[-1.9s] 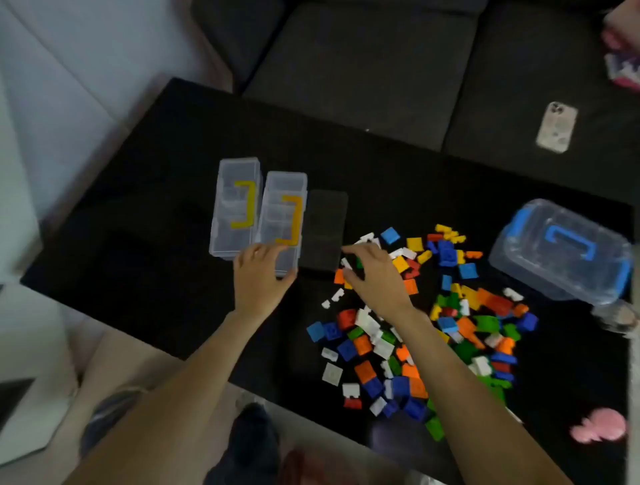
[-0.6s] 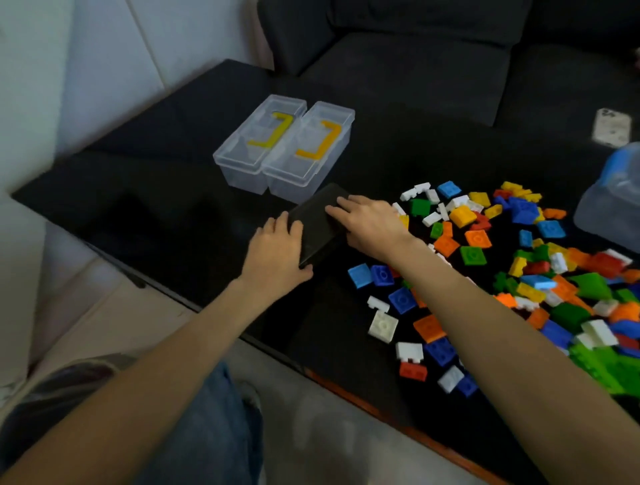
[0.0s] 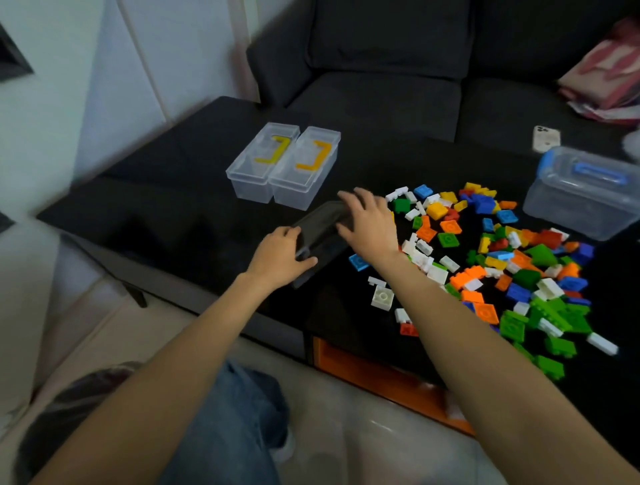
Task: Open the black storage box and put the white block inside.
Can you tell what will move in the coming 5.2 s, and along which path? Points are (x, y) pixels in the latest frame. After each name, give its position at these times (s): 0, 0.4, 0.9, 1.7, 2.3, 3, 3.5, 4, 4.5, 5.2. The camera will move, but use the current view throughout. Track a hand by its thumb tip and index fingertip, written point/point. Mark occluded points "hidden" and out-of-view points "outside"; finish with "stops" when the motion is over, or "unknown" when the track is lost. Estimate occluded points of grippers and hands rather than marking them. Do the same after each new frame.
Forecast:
black translucent storage box: (318, 238) (314, 237) (301, 223) (305, 229) stops
bunch of white blocks: (402, 316) (402, 316) (402, 316) (402, 316) (396, 317) (381, 293) (381, 296) (383, 297) (379, 298) (315, 253)
bunch of white blocks: (441, 331) (441, 331) (441, 331) (441, 331) (446, 324) (444, 309) (442, 299) (442, 295) (452, 292) (338, 226)
left hand: (318, 258)/(299, 226) (294, 221)/(292, 215) (236, 187)/(250, 199) (408, 320)/(413, 278) (415, 333)/(394, 305) (391, 293)/(389, 271) (391, 296)/(391, 278) (392, 297)/(393, 281) (389, 299)/(390, 285) (328, 255)/(324, 240)
right hand: (339, 222)/(343, 189) (325, 227)/(348, 196) (330, 233)/(339, 223) (452, 329)/(447, 302) (444, 327)/(446, 322) (448, 298)/(431, 273) (448, 299)/(439, 287) (441, 297)/(436, 277) (442, 288)/(446, 286) (327, 220)/(328, 211)

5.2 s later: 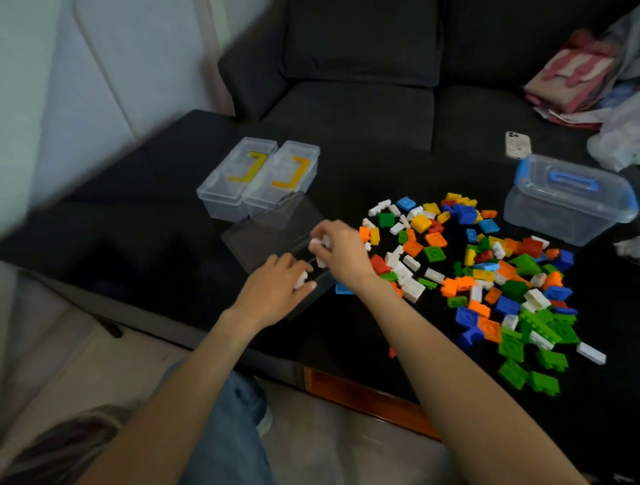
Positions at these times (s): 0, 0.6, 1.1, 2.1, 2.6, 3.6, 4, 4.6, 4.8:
bunch of white blocks: (301, 280) (286, 283) (286, 283) (286, 283) (286, 283) hidden hidden hidden hidden
bunch of white blocks: (323, 250) (303, 275) (303, 275) (303, 275) (303, 275) hidden hidden hidden hidden
bunch of white blocks: hidden (399, 268) (405, 270) (412, 265) (425, 268) (322, 241) (315, 282) hidden hidden
bunch of white blocks: hidden (432, 275) (435, 272) (442, 270) (445, 270) (366, 226) (316, 245) hidden hidden
bunch of white blocks: hidden hidden hidden (365, 248) (365, 248) (365, 248) (365, 248) (371, 228) (367, 228)
left hand: (314, 281)/(309, 264) (304, 290)/(287, 257) (403, 276)/(417, 238) (410, 276)/(406, 255) (419, 272)/(429, 251) (327, 246)/(328, 233) (312, 275)/(314, 266) (378, 234)/(381, 229) (376, 246)/(382, 236)
right hand: (312, 244)/(312, 234) (302, 256)/(295, 246) (439, 266)/(428, 254) (421, 278)/(426, 253) (429, 277)/(439, 263) (356, 226)/(361, 208) (316, 250)/(307, 231) (392, 213)/(382, 206) (414, 221)/(405, 205)

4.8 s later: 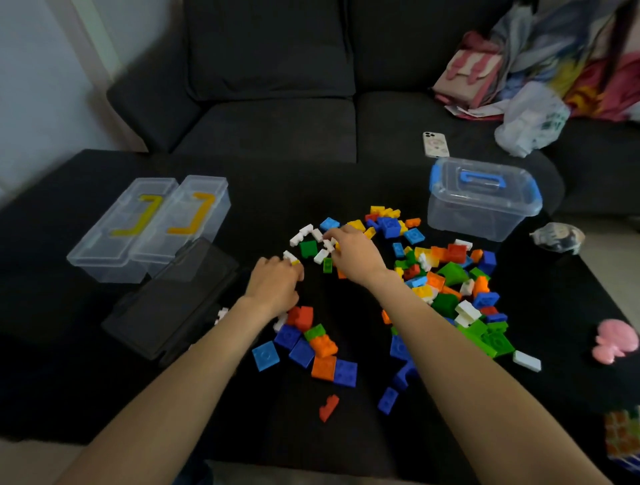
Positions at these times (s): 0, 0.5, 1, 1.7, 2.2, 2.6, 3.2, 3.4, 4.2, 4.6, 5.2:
bunch of white blocks: (292, 260) (282, 284) (293, 252) (284, 249) (226, 322) (232, 322) hidden hidden hidden hidden hidden
bunch of white blocks: (328, 246) (324, 259) (336, 243) (304, 303) (236, 275) (236, 313) hidden hidden hidden hidden hidden
bunch of white blocks: hidden hidden hidden hidden (299, 237) (299, 237) (299, 237) (295, 253) (302, 235) (346, 232) (418, 314)
bunch of white blocks: hidden hidden hidden (351, 235) (351, 235) (351, 235) (351, 235) (348, 233) (322, 235) (416, 245) (423, 271)
left hand: (297, 285)/(303, 271) (291, 281)/(290, 272) (301, 257)/(299, 247) (294, 246)/(293, 241) (229, 327)/(227, 309) (231, 325)/(226, 308) (294, 304)/(306, 290) (302, 258)/(310, 234) (304, 239)/(309, 224) (349, 237)/(357, 218) (424, 324)/(425, 298)
right hand: (334, 249)/(323, 231) (317, 266)/(320, 243) (324, 247)/(326, 235) (306, 305)/(286, 293) (227, 284)/(223, 261) (227, 301)/(212, 288) (356, 277)/(341, 259) (353, 245)/(343, 232) (320, 238)/(318, 226) (403, 242)/(402, 240) (441, 291)/(423, 283)

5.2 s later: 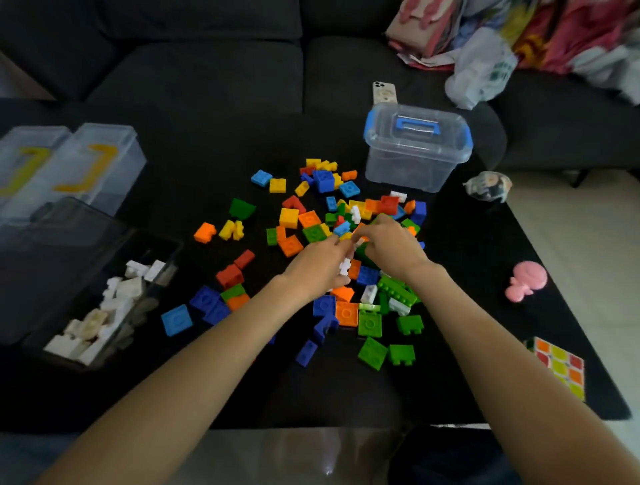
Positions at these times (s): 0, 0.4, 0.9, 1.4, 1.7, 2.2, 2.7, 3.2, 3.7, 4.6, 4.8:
bunch of white blocks: (345, 267) (328, 258) (330, 261) (268, 221) (117, 270) (112, 299) (109, 316) hidden hidden hidden hidden
bunch of white blocks: (350, 222) (356, 238) (351, 243) (343, 226) (164, 237) (124, 263) (127, 270) hidden hidden hidden hidden
bunch of white blocks: hidden hidden hidden hidden hidden hidden (344, 242) (344, 242) (355, 239) (344, 221) (340, 222)
bunch of white blocks: hidden hidden hidden hidden (393, 268) (393, 268) (393, 268) (393, 268) (394, 263) (382, 263) (385, 256)
left hand: (350, 277)/(352, 250) (326, 266)/(334, 244) (324, 269)/(337, 245) (284, 226)/(279, 206) (132, 279)/(128, 258) (99, 316)/(112, 286) (99, 329)/(94, 311) (152, 276)/(166, 264) (352, 244)/(369, 227) (345, 223)/(351, 214) (345, 228)/(350, 217)
right hand: (368, 242)/(352, 236) (343, 242)/(351, 232) (352, 244)/(345, 234) (326, 224)/(328, 215) (145, 244)/(155, 227) (120, 264)/(116, 250) (127, 276)/(126, 266) (180, 257)/(169, 244) (393, 261)/(398, 241) (372, 270)/(377, 246) (371, 261)/(380, 244)

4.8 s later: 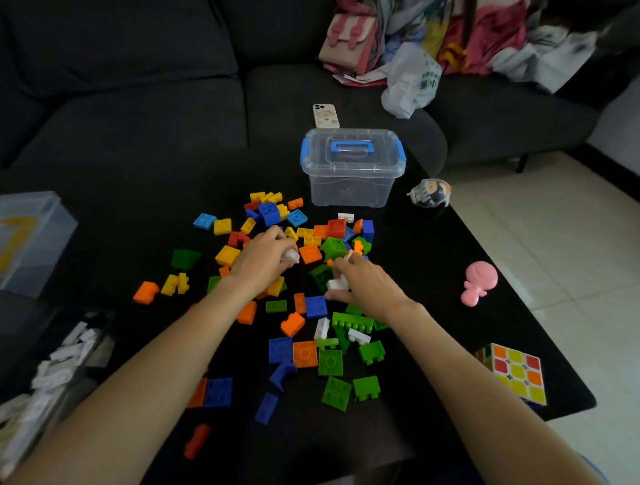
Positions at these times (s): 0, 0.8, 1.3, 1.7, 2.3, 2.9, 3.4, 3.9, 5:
bunch of white blocks: (290, 256) (327, 285) (327, 323) (316, 305) (304, 286) (35, 385) outside outside hidden
bunch of white blocks: (338, 284) (343, 258) (341, 260) (353, 268) (361, 268) (130, 331) (20, 379) outside hidden
left hand: (295, 261)/(299, 249) (337, 285)/(332, 274) (340, 322)/(335, 309) (322, 302)/(325, 295) (313, 284)/(315, 276) (43, 393)/(50, 380) outside/(3, 413) outside (194, 343)/(218, 321)
right hand: (324, 292)/(332, 271) (345, 250)/(342, 239) (335, 260)/(337, 248) (343, 267)/(345, 261) (351, 265)/(353, 262) (111, 338)/(123, 335) (7, 392)/(15, 365) outside (282, 365)/(271, 350)

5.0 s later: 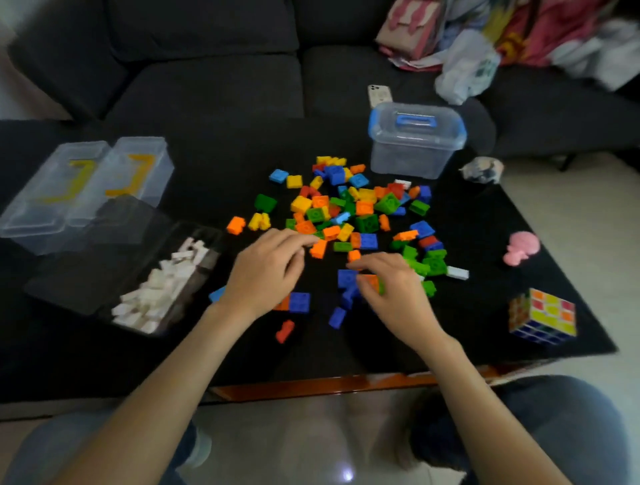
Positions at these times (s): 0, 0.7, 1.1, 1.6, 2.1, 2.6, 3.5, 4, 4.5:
black translucent storage box: (135, 270) (135, 270) (135, 270) (135, 270) (135, 270) (135, 270) (154, 270) (181, 269) (173, 271)
small white block: hidden (396, 272) (351, 247) (324, 223) (272, 224) (164, 286) hidden hidden hidden
long white block: (457, 273) (431, 275) (425, 219) (382, 207) (339, 194) (168, 244) hidden hidden hidden
small white block: (402, 184) (402, 184) (402, 184) (390, 186) (347, 191) (172, 240) hidden hidden hidden
left hand: (300, 248)/(315, 237) (400, 273)/(403, 265) (362, 244)/(358, 238) (334, 221)/(333, 214) (283, 219)/(281, 216) (160, 288)/(165, 279) (69, 283)/(28, 258) (128, 293)/(123, 258) (168, 319)/(159, 285)
right hand: (359, 278)/(350, 267) (426, 273)/(420, 255) (419, 209)/(412, 203) (396, 184)/(385, 186) (341, 184)/(336, 187) (169, 246)/(166, 236) (154, 286)/(144, 278) (139, 311)/(132, 273) (209, 256)/(182, 225)

